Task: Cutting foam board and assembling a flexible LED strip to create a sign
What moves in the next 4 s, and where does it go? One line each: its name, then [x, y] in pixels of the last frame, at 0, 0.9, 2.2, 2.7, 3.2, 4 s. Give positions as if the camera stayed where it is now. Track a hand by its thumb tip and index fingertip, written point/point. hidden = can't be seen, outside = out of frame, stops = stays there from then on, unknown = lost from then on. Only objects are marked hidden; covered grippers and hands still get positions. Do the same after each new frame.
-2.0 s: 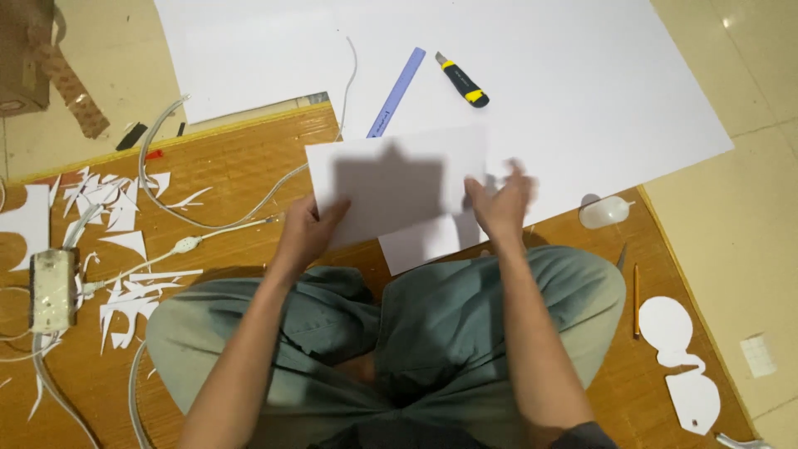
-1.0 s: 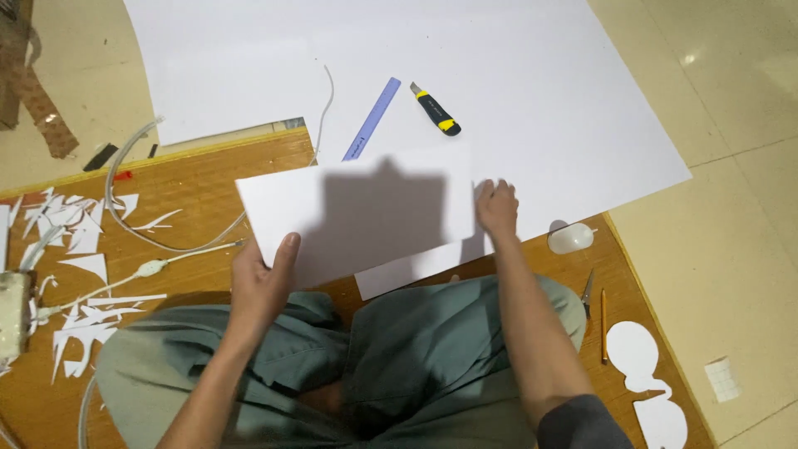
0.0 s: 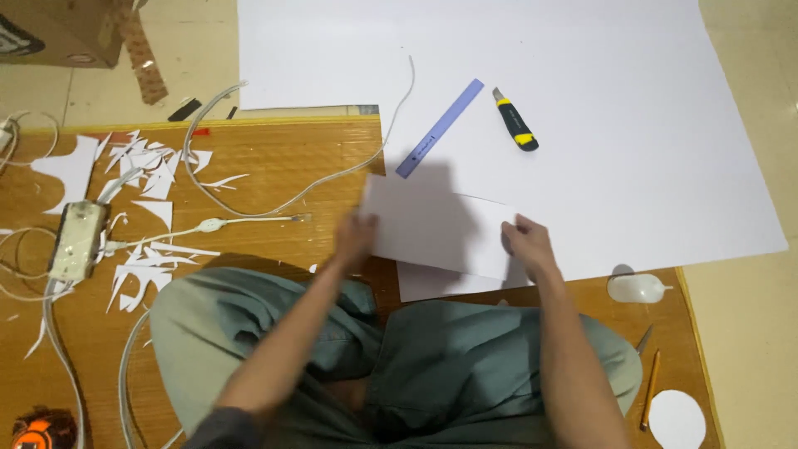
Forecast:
small rectangular white foam board: [438, 227] [315, 263] [297, 241] [297, 241] [297, 241] [292, 261]
flexible white LED strip: [256, 216] [256, 216] [189, 216] [211, 207] [305, 106] [98, 190]
left hand: [380, 215]/[367, 216] [244, 243]/[239, 246] [274, 158]/[276, 159] [328, 146]/[321, 123] [291, 143]/[292, 143] [176, 148]/[173, 147]
right hand: [499, 225]/[512, 221] [424, 226]/[450, 217] [409, 226]/[441, 208] [413, 214]/[445, 201] [428, 218]/[455, 203] [351, 290]/[348, 249]

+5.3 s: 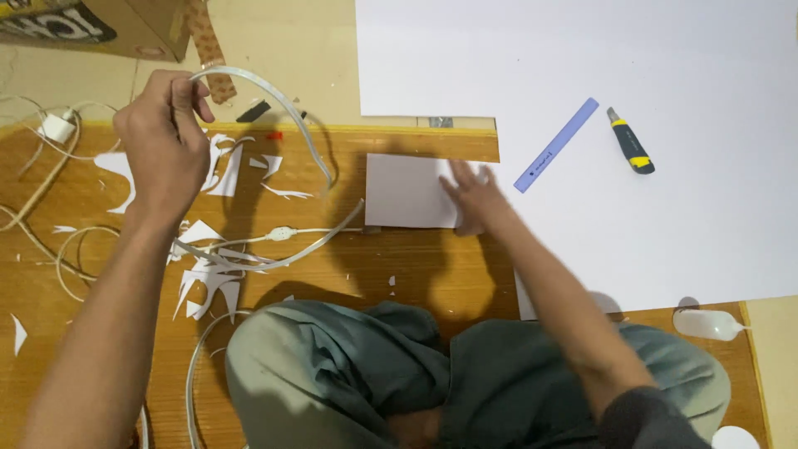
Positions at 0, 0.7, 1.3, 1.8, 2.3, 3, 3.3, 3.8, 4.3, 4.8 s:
small rectangular white foam board: [430, 193] [437, 181] [437, 181] [437, 181] [437, 181] [437, 181] [437, 181] [437, 181] [419, 161] [429, 181]
flexible white LED strip: [199, 77] [334, 113] [744, 190] [719, 191] [693, 215] [684, 210] [668, 220] [583, 211] [549, 203] [545, 191]
white power cable with inline switch: [281, 233] [275, 288] [245, 287] [280, 284] [295, 253] [287, 247] stops
left hand: [183, 78]/[203, 95] [143, 29]/[194, 44] [699, 224]/[705, 143] [332, 301]/[342, 289] [340, 263]/[335, 255] [483, 264]/[476, 256] [415, 234]/[417, 235] [370, 221]/[367, 226] [367, 223]/[361, 215] [372, 234]/[363, 218]
right hand: [463, 236]/[439, 176] [336, 317]/[331, 314] [486, 242]/[481, 247] [778, 210]/[764, 188] [711, 215]/[696, 208] [708, 210]/[688, 204] [682, 218]/[662, 214] [474, 202]/[477, 183] [455, 197]/[460, 194] [467, 225]/[464, 214]

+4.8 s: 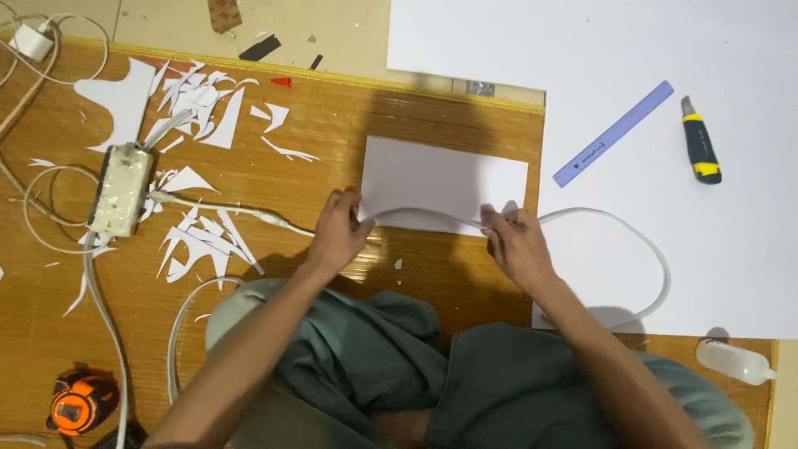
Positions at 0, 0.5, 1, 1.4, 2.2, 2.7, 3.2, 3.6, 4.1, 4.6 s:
flexible white LED strip: [586, 208] [548, 214] [527, 217] [518, 221] [512, 226] [508, 235] [509, 242] [501, 248] stops
left hand: [369, 224]/[360, 202] [374, 229]/[369, 215] [372, 222]/[370, 197] [373, 221]/[378, 196] [356, 226]/[381, 175] [369, 222]/[403, 182] [371, 222]/[388, 166] [364, 224]/[382, 166] [369, 219]/[380, 164] [371, 225]/[393, 175]
right hand: [482, 229]/[480, 216] [433, 174]/[436, 173] [428, 182]/[431, 184] [413, 213]/[417, 186] [412, 224]/[409, 186] [407, 224]/[411, 184] [406, 219]/[412, 168] stops

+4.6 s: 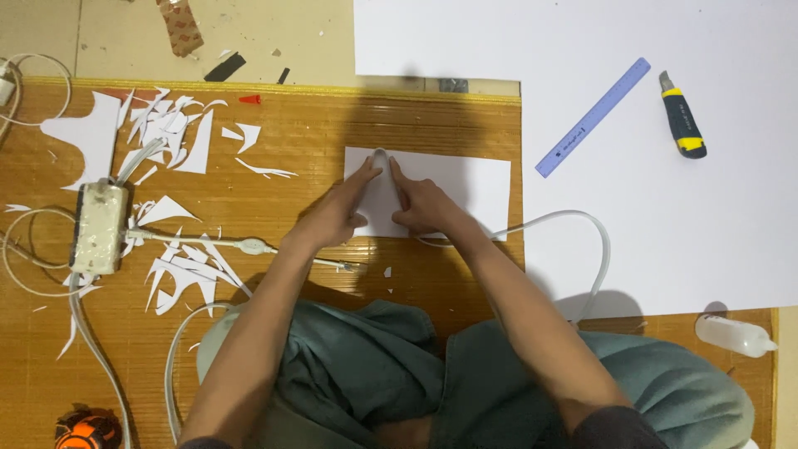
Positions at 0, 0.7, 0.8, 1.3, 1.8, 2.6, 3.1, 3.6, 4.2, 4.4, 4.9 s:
flexible white LED strip: [496, 233] [501, 240] [499, 240] [495, 241] [493, 231] [480, 206] [466, 200] [465, 200] [463, 193] [491, 211] [496, 215]
left hand: [359, 224]/[376, 169] [344, 218]/[362, 168] [348, 219]/[364, 166] [384, 219]/[400, 175] [404, 210]/[399, 182] [439, 197]/[423, 150] [424, 188]/[411, 144] [425, 190]/[408, 146] [421, 179]/[410, 135] [423, 197]/[403, 158] [401, 206]/[391, 166]
right hand: [398, 218]/[394, 162] [404, 221]/[403, 164] [404, 219]/[405, 164] [400, 222]/[398, 171] [405, 234]/[410, 194] [403, 332]/[414, 316] [407, 335]/[414, 315] [404, 336]/[416, 314] [392, 326]/[404, 300] [386, 310]/[372, 290] [431, 226]/[436, 222]

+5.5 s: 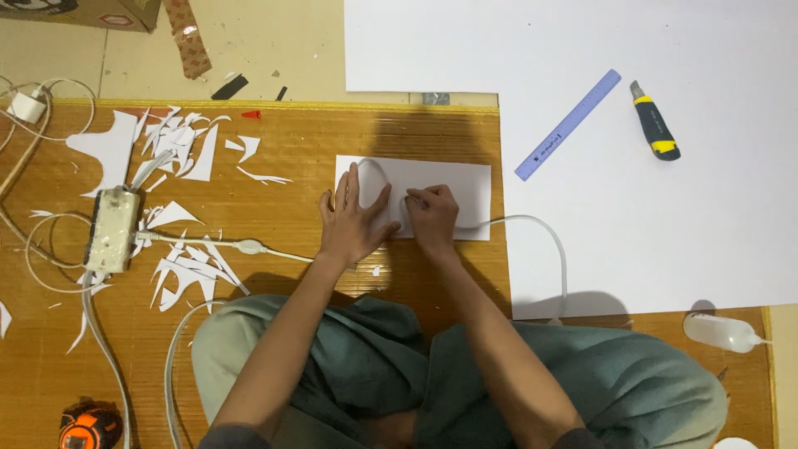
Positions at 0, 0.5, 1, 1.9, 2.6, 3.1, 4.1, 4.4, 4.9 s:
flexible white LED strip: [464, 227] [467, 220] [468, 228] [472, 221] [420, 208] [421, 206] [414, 214] [414, 210] [418, 228]
left hand: [400, 223]/[389, 190] [398, 221]/[387, 190] [397, 220]/[387, 189] [397, 220]/[389, 189] [398, 221]/[398, 204] [400, 216]/[397, 207] [406, 216]/[399, 203] [405, 216]/[414, 208] [403, 214]/[418, 207]
right hand: [410, 198]/[408, 195] [410, 206]/[414, 207] [416, 199]/[419, 199] [418, 197]/[426, 198] [413, 199]/[422, 206] [425, 213]/[428, 209] [416, 215]/[412, 216] [416, 216]/[413, 210] [438, 243]/[431, 244]

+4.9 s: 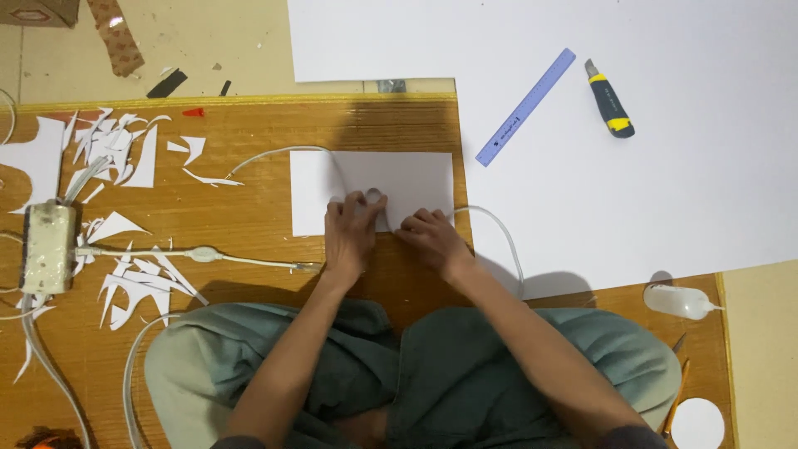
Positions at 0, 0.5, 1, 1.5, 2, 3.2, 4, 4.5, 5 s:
left hand: [372, 211]/[387, 203] [389, 217]/[386, 204] [392, 219]/[383, 204] [392, 218]/[383, 202] [390, 219]/[382, 203] [389, 217]/[382, 201] [397, 218]/[380, 201] [401, 207]/[381, 198] [397, 207]/[380, 196]
right hand: [409, 238]/[402, 239] [412, 227]/[413, 234] [413, 223]/[414, 228] [413, 180]/[426, 179] [407, 167]/[417, 165] [404, 165]/[405, 179] stops

